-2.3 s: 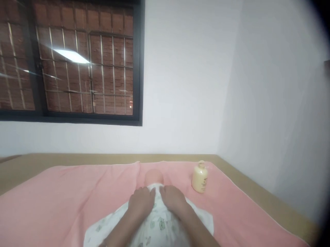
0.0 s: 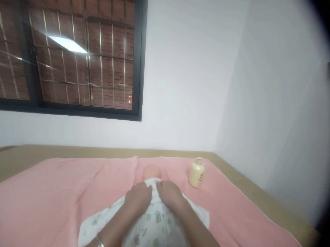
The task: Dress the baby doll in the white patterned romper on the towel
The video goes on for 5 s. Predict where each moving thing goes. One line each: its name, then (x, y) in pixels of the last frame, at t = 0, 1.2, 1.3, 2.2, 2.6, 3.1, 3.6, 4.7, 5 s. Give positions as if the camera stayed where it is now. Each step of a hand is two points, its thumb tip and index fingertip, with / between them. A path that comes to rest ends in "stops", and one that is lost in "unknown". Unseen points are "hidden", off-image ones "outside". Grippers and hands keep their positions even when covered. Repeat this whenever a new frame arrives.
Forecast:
right hand: (159, 182)/(160, 192) (160, 183)/(161, 192) (159, 192)/(160, 197) (160, 180)/(162, 189) (157, 182)/(159, 189) stops

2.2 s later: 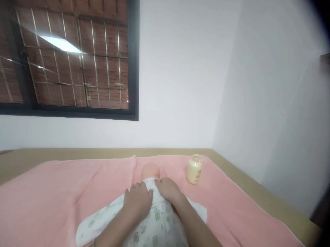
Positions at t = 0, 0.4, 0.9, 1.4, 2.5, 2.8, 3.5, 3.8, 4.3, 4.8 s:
white patterned baby romper: (156, 217) (151, 216) (151, 217) (151, 218) (151, 219) (151, 219) (145, 219) (154, 216) stops
left hand: (150, 189)/(144, 189) (148, 180)/(144, 188) (147, 180)/(143, 187) (147, 180)/(143, 186) (147, 180)/(143, 186) (147, 180)/(143, 186) (146, 181)/(143, 189) (148, 190)/(142, 190) (146, 190)/(143, 192) (147, 187)/(143, 190)
right hand: (157, 178)/(159, 188) (153, 180)/(156, 187) (154, 179)/(157, 184) (154, 179)/(157, 184) (154, 179)/(157, 184) (154, 180)/(157, 184) (149, 191)/(152, 197) (157, 181)/(158, 189) stops

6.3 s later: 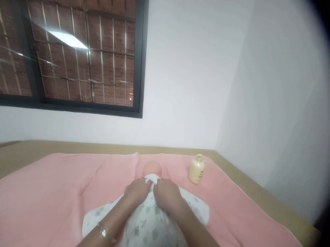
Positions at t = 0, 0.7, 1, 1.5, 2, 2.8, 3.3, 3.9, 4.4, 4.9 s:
white patterned baby romper: (151, 215) (154, 216) (154, 217) (154, 218) (153, 218) (158, 218) (157, 218) (156, 219) (155, 217) (152, 219)
right hand: (156, 185)/(158, 190) (158, 175)/(161, 182) (158, 176)/(161, 182) (158, 176)/(161, 182) (158, 176)/(160, 182) (161, 176)/(162, 186) (160, 178)/(161, 187) (162, 177)/(163, 187) (161, 183)/(162, 192) (159, 187)/(162, 195)

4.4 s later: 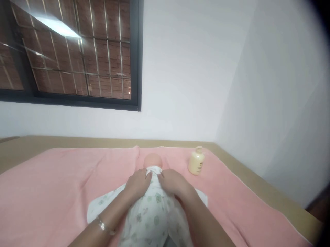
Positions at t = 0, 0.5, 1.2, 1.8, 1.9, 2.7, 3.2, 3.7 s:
right hand: (160, 175)/(162, 183) (158, 179)/(161, 186) (162, 186)/(161, 189) (158, 169)/(160, 174) stops

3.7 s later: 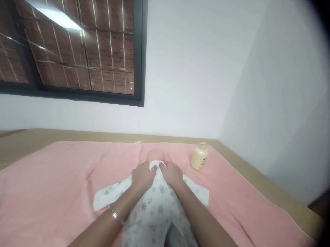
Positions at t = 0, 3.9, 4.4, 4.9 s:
white patterned baby romper: (157, 202) (150, 198) (151, 198) (155, 185)
right hand: (162, 163)/(164, 169) (150, 175)/(147, 163) (148, 178)/(146, 168) (184, 149)/(184, 138)

